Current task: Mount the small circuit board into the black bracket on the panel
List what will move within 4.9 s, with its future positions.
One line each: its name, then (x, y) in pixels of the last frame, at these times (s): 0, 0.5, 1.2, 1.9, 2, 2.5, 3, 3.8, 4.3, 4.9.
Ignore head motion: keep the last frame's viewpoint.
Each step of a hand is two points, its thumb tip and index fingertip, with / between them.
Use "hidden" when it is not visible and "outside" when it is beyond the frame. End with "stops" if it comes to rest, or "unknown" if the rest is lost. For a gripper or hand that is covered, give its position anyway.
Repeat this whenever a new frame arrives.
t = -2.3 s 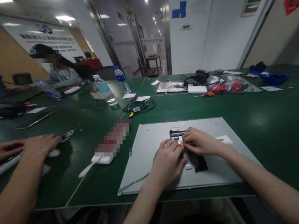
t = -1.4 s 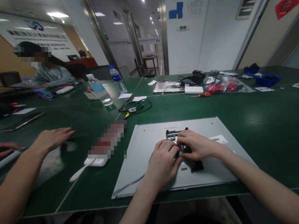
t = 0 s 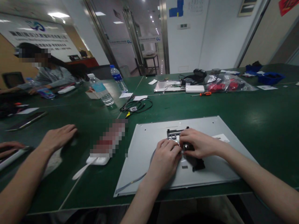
right hand: (186, 153)/(184, 150) (186, 153)/(184, 150) (186, 153)/(184, 150) (185, 145)/(182, 147) (185, 145)/(182, 147) (185, 144)/(182, 148) (184, 143)/(182, 147) (185, 142)/(182, 144) (186, 144)/(184, 147) (185, 145)/(184, 149)

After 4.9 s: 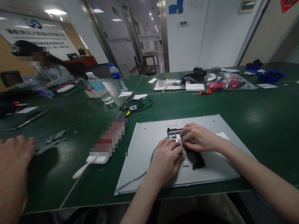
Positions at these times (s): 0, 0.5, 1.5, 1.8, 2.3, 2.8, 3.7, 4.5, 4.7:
left hand: (183, 156)/(184, 155) (183, 157)/(185, 154) (183, 156)/(185, 151) (183, 156)/(184, 149) (184, 157)/(184, 150) stops
right hand: (185, 144)/(184, 147) (185, 142)/(184, 145) (187, 150)/(182, 145) (185, 153)/(179, 143) (186, 155)/(180, 143) (185, 143)/(180, 142) (182, 139)/(182, 140) stops

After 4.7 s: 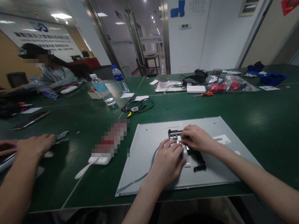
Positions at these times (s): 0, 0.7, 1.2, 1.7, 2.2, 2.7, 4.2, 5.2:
left hand: (185, 160)/(186, 153) (186, 160)/(186, 153) (186, 159)/(185, 154) (184, 156)/(185, 153) stops
right hand: (183, 140)/(184, 141) (185, 139)/(184, 140) (183, 143)/(182, 144) (186, 145)/(184, 145) (187, 153)/(184, 147) stops

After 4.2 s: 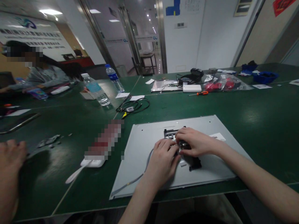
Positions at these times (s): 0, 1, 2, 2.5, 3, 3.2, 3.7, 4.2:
left hand: (179, 156)/(181, 152) (179, 154)/(181, 152) (179, 156)/(181, 151) (178, 155)/(181, 151) (178, 156)/(180, 147) (177, 156)/(179, 146) stops
right hand: (182, 153)/(179, 146) (181, 154)/(179, 147) (181, 154)/(179, 147) (182, 154)/(178, 146) (181, 155)/(178, 145) (183, 158)/(178, 145) (184, 156)/(178, 143) (183, 148)/(179, 138)

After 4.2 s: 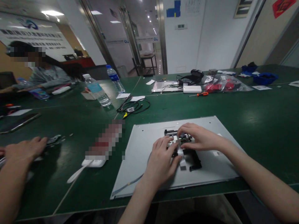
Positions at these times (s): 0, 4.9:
flat gray display panel: (180, 154) (173, 166)
small circuit board: (178, 142) (171, 159)
left hand: (179, 157)/(181, 144) (164, 202)/(171, 193)
right hand: (183, 148)/(179, 138) (209, 201)/(206, 161)

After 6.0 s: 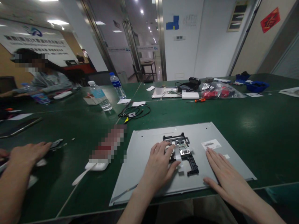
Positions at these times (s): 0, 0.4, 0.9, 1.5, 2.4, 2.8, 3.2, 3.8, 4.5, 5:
small circuit board: (179, 152) (179, 151) (176, 149) stops
left hand: (177, 161)/(177, 148) (176, 162)/(177, 147) (177, 161)/(177, 148) (177, 163)/(178, 152) (178, 163)/(179, 151) (178, 163)/(179, 150) (178, 161)/(179, 152) (179, 162)/(181, 157) stops
right hand: (205, 179)/(206, 152) (205, 179)/(205, 152) (179, 145)/(176, 141) (176, 146)/(176, 147) (179, 147)/(177, 147) (180, 157)/(176, 150) (180, 158)/(176, 150) (180, 158)/(176, 150) (180, 154)/(177, 151) (180, 146)/(176, 148)

